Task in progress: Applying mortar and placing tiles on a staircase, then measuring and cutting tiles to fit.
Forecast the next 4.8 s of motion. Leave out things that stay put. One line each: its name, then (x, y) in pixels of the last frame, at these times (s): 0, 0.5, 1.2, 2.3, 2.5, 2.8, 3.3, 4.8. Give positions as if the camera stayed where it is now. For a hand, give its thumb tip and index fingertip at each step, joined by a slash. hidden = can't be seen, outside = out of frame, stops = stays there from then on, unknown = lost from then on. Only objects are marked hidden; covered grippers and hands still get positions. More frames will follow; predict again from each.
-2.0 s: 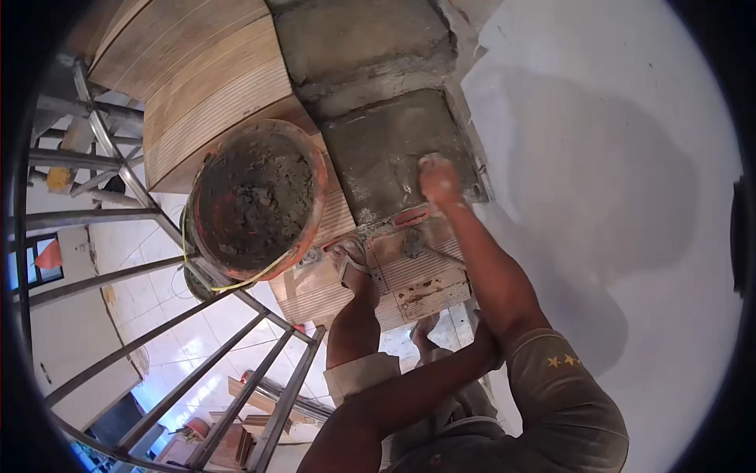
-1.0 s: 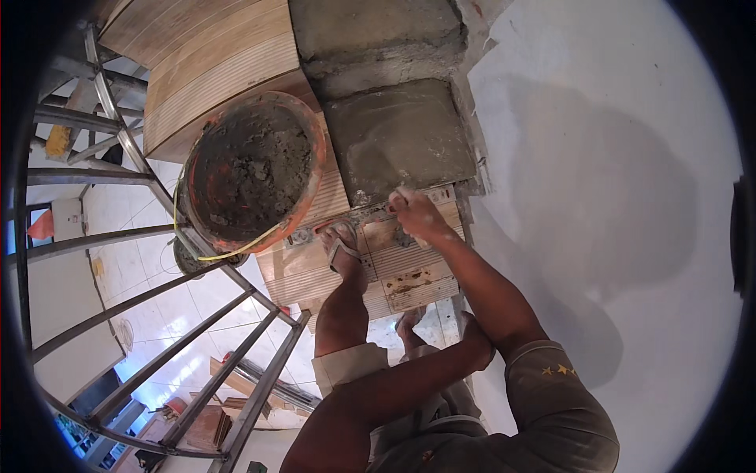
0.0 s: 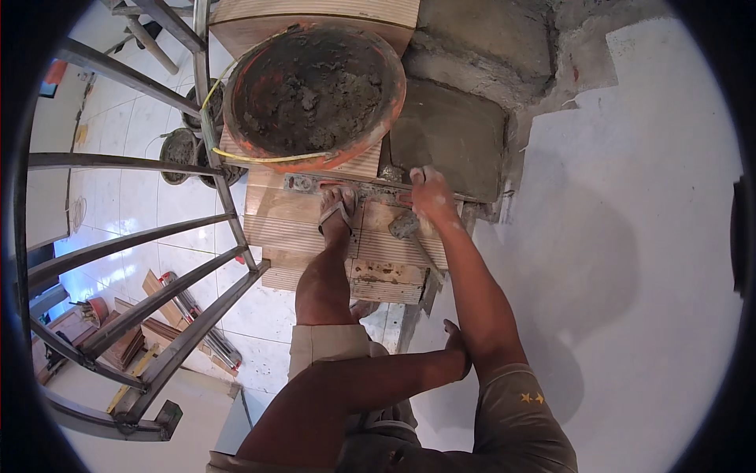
steel trowel with wooden handle: (412, 163) (457, 213) (515, 216) (501, 235) (508, 208) (524, 182) (486, 215) (522, 156)
left hand: (454, 345)/(471, 333) (460, 389)/(474, 365) (465, 347)/(484, 339) (454, 361)/(461, 347) (453, 360)/(459, 347) (461, 366)/(472, 351) (426, 382)/(437, 364) (455, 358)/(459, 345)
right hand: (412, 173)/(415, 177) (458, 236)/(466, 226) (509, 234)/(512, 233) (500, 253)/(500, 253) (507, 229)/(507, 232) (524, 196)/(524, 198) (476, 238)/(481, 234) (514, 169)/(514, 174)

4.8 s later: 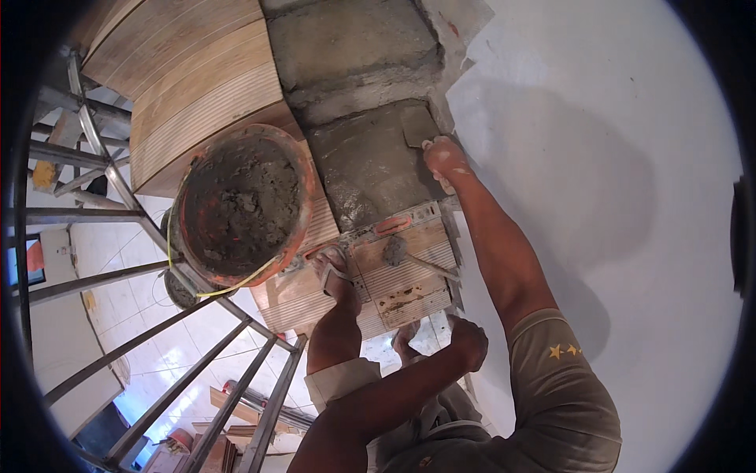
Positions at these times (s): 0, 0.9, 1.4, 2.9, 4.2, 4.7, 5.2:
steel trowel with wooden handle: (423, 140) (431, 173) (365, 218) (436, 176) (395, 202) (425, 152) (452, 216)
left hand: (475, 357)/(474, 341) (481, 360)/(482, 343) (482, 359)/(497, 328) (478, 371)/(476, 355) (468, 376)/(472, 357) (477, 367)/(480, 347) (471, 372)/(473, 355)
right hand: (422, 158)/(427, 160) (439, 186)/(445, 188) (376, 230)/(381, 229) (438, 199)/(439, 195) (412, 232)/(416, 226) (428, 177)/(430, 171) (455, 239)/(459, 237)

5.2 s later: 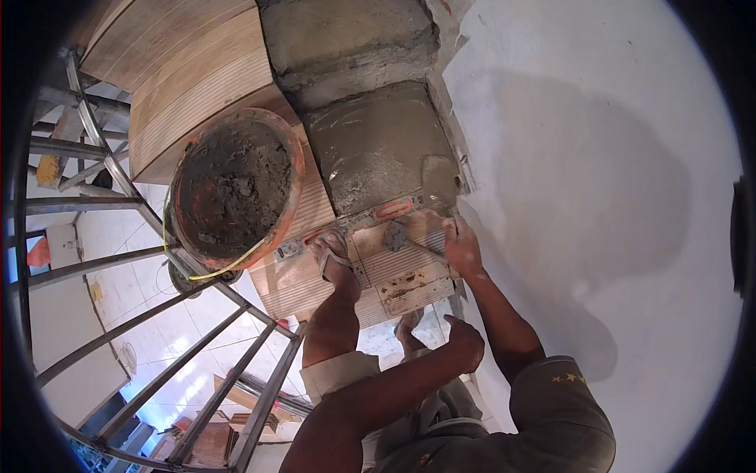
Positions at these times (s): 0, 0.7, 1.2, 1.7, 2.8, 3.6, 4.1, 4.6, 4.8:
steel trowel with wooden handle: (442, 201) (293, 152) (251, 149) stops
left hand: (464, 362)/(467, 344) (482, 339)/(482, 318) (473, 320)/(476, 299) (458, 373)/(446, 363) (396, 452)/(387, 431) outside outside outside/(389, 460) (356, 452)/(358, 430)
right hand: (445, 224)/(449, 222) (335, 184)/(327, 162) (354, 141)/(358, 107) (468, 338)/(475, 339) (460, 350)/(463, 344) (416, 433)/(418, 430) (373, 447)/(363, 451) (424, 445)/(415, 444) (442, 433)/(434, 437)

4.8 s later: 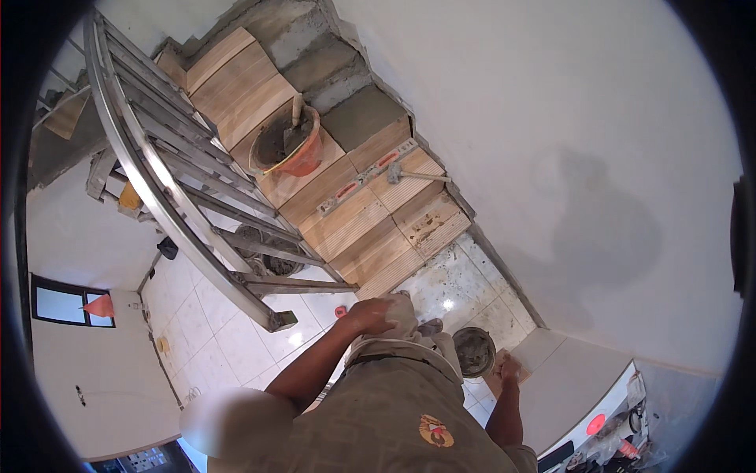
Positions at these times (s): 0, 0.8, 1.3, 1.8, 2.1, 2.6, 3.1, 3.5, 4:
steel trowel with wooden handle: (294, 127) (294, 127) (294, 127) (294, 127) (294, 127) (296, 128) (295, 107) (304, 134) (306, 138)
left hand: (394, 326)/(393, 303) (397, 316)/(396, 319) (396, 305)/(397, 309) (405, 286)/(402, 288) (344, 190)/(330, 197) (277, 159)/(276, 172) (281, 160)/(284, 175) (282, 161)/(286, 177) (275, 163)/(273, 173)
right hand: (508, 352)/(502, 361) (445, 388)/(442, 388) (461, 332)/(456, 334) (464, 296)/(470, 297) (457, 212)/(459, 220) (296, 116)/(292, 114) (302, 99)/(302, 99) (310, 120)/(310, 119) (325, 128)/(326, 126)

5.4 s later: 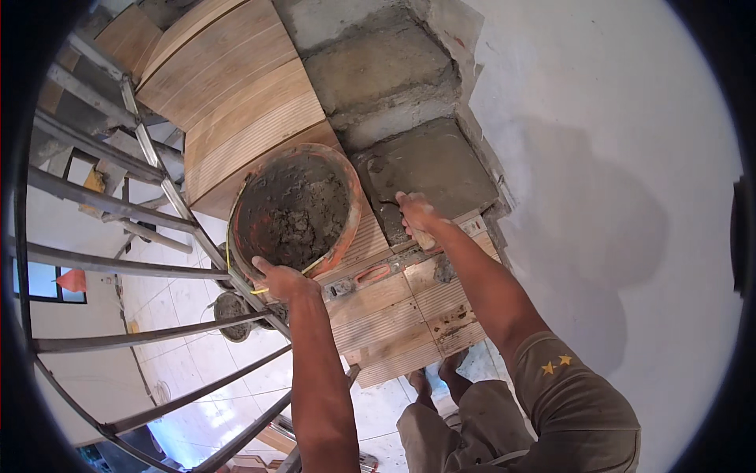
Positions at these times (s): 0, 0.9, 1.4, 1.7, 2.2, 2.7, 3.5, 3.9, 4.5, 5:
steel trowel with wooden handle: (392, 199) (425, 146) (303, 218) (310, 228) (392, 175) (439, 169) (451, 164) (390, 188) (412, 192) (424, 172)
left hand: (256, 262)/(258, 268) (249, 262)/(252, 271) (253, 269)/(287, 267) (260, 264)/(290, 264) (260, 261)/(292, 272) (257, 261)/(252, 272) (255, 261)/(252, 273) (252, 260)/(250, 270) (255, 258)/(253, 266) (261, 253)/(263, 262)
right hand: (402, 192)/(404, 214) (436, 167)/(443, 179) (319, 227)/(326, 222) (318, 225)/(341, 219) (414, 188)/(415, 197) (448, 185)/(454, 185) (456, 159)/(452, 174) (397, 181)/(401, 198) (419, 200)/(423, 202) (428, 180)/(430, 189)

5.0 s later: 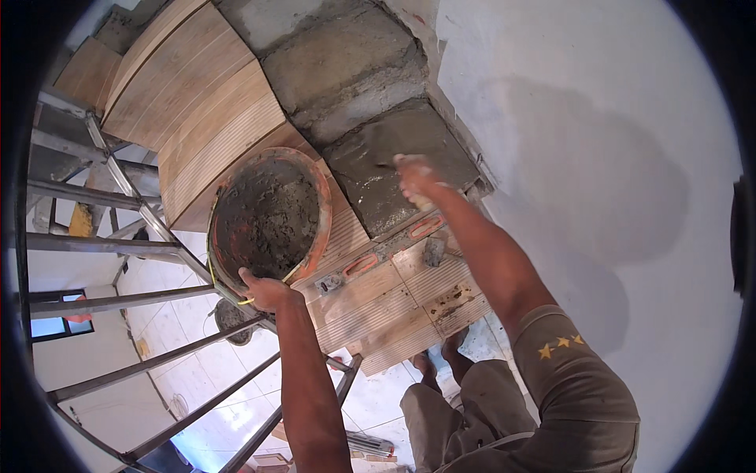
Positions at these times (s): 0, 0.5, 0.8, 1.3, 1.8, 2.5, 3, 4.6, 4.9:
steel trowel with wooden handle: (392, 161) (408, 140) (389, 174) (438, 161) (425, 152) (430, 167) (384, 178) (392, 221) (445, 177)
right hand: (396, 169)/(400, 178) (410, 144)/(416, 145) (393, 170)/(399, 188) (446, 166)/(448, 168) (426, 168)/(431, 167) (431, 185)/(442, 181) (384, 163)/(382, 185) (396, 211)/(401, 225) (442, 185)/(442, 197)

